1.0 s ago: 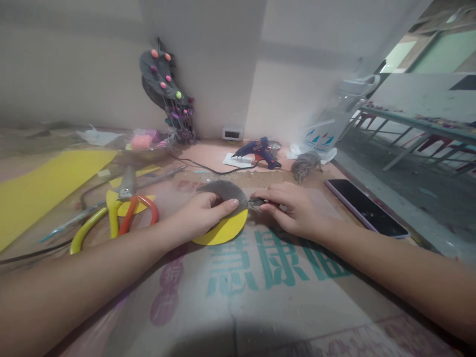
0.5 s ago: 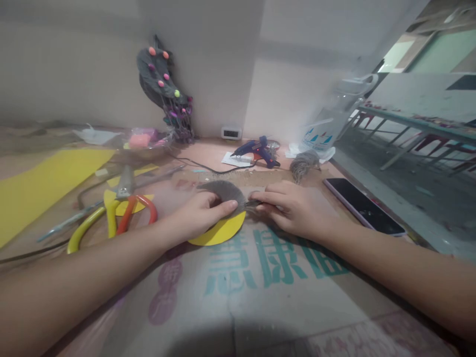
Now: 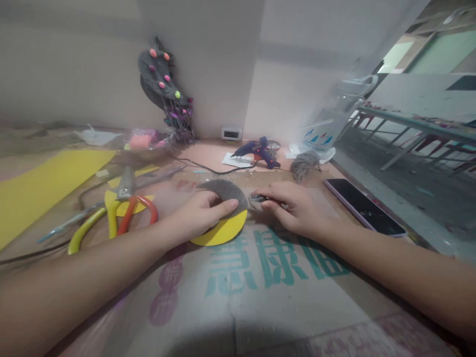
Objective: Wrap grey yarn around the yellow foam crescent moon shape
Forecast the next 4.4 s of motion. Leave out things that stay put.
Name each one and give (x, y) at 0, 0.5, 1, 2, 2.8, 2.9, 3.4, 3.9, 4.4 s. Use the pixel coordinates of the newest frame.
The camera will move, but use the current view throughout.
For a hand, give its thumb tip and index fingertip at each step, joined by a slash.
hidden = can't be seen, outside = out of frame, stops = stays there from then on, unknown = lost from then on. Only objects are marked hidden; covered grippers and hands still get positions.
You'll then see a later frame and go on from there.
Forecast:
small thread snips: (265, 199) (259, 206) (258, 206) (259, 206) (258, 207) (260, 205) (260, 207) (263, 198) (264, 203)
left hand: (241, 201)/(239, 209) (241, 204)/(232, 218) (241, 205)/(232, 218) (241, 206)/(236, 215) (240, 207)/(239, 213) (240, 206)/(238, 212) (244, 210)/(241, 214) (242, 207)/(234, 217) (244, 207)/(232, 220)
right hand: (264, 203)/(254, 197) (261, 210)/(251, 202) (258, 209)/(249, 204) (260, 209)/(252, 201) (261, 208)/(253, 204) (262, 206)/(253, 201) (243, 213)/(249, 218) (249, 205)/(252, 214) (246, 214)/(256, 217)

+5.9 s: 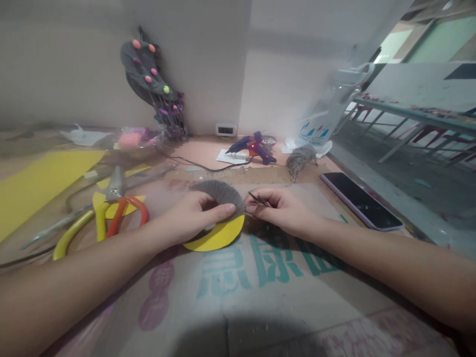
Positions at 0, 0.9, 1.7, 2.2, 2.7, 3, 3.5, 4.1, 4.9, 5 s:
left hand: (237, 207)/(225, 220) (234, 205)/(214, 218) (232, 206)/(233, 207) (234, 203)/(230, 209) (236, 203)/(221, 217) (236, 203)/(227, 215) (238, 204)/(217, 218) (237, 204)/(223, 218) (236, 204)/(224, 220) (235, 204)/(220, 220)
right hand: (240, 213)/(253, 216) (258, 206)/(249, 200) (255, 208)/(248, 201) (255, 205)/(248, 201) (257, 206)/(248, 199) (255, 206)/(247, 200) (254, 205)/(248, 201) (250, 200)/(254, 198) (243, 207)/(244, 212) (241, 209)/(245, 213)

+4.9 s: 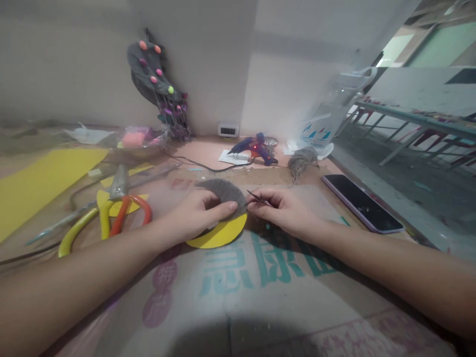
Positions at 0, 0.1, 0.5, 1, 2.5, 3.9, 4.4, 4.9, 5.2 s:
left hand: (239, 204)/(227, 220) (238, 204)/(223, 220) (237, 206)/(229, 218) (233, 203)/(215, 217) (235, 205)/(228, 214) (235, 204)/(216, 219) (236, 205)/(225, 217) (235, 203)/(221, 218) (236, 206)/(220, 219)
right hand: (246, 207)/(247, 212) (244, 209)/(248, 214) (251, 208)/(244, 201) (257, 205)/(248, 198) stops

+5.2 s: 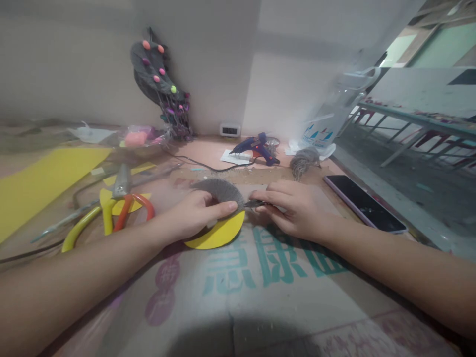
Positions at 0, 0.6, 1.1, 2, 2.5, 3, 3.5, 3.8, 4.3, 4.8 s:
left hand: (238, 205)/(222, 219) (236, 208)/(222, 222) (238, 205)/(226, 219) (240, 207)/(237, 212) (239, 204)/(233, 216) (244, 207)/(229, 220) (245, 208)/(230, 219) (241, 207)/(227, 222) (243, 211)/(236, 221) (244, 213)/(235, 219)
right hand: (262, 206)/(251, 200) (261, 207)/(251, 202) (262, 203)/(252, 195) (261, 205)/(250, 198) (260, 202)/(251, 194) (244, 212)/(251, 216) (245, 209)/(249, 213) (247, 206)/(249, 214) (245, 212)/(251, 219) (243, 214)/(250, 220)

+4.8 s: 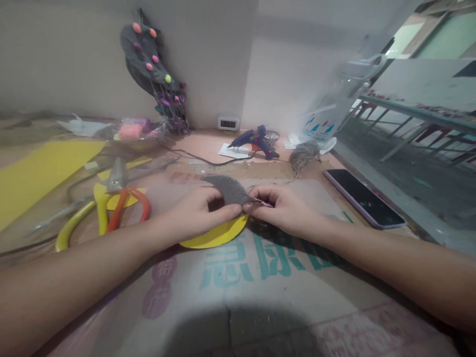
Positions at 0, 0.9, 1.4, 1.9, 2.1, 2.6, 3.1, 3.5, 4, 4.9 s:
left hand: (242, 207)/(233, 213) (238, 204)/(219, 214) (238, 203)/(218, 215) (239, 204)/(218, 217) (240, 205)/(219, 216) (238, 202)/(214, 213) (239, 202)/(215, 214) stops
right hand: (240, 208)/(249, 214) (261, 202)/(251, 198) (259, 204)/(251, 199) (260, 204)/(253, 200) (258, 202)/(251, 201) (260, 205)/(253, 198) (257, 205)/(251, 199) stops

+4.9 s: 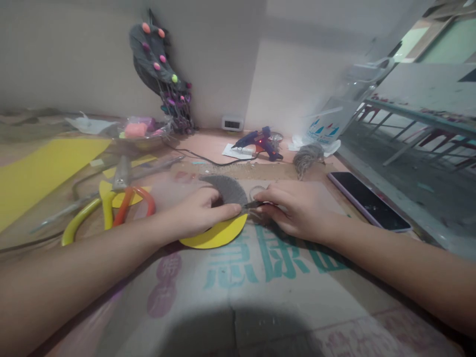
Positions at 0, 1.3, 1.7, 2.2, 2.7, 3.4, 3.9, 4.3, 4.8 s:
small thread snips: (259, 204) (260, 203) (260, 203) (266, 192) (263, 200) stops
left hand: (239, 208)/(222, 216) (243, 201)/(233, 214) (243, 203)/(231, 214) (244, 202)/(241, 211) (240, 203)/(230, 215) (239, 205)/(223, 217) (240, 205)/(233, 214) stops
right hand: (261, 205)/(258, 203) (263, 205)/(258, 201) (262, 206)/(258, 204) (263, 201)/(258, 191) (265, 203)/(259, 199) stops

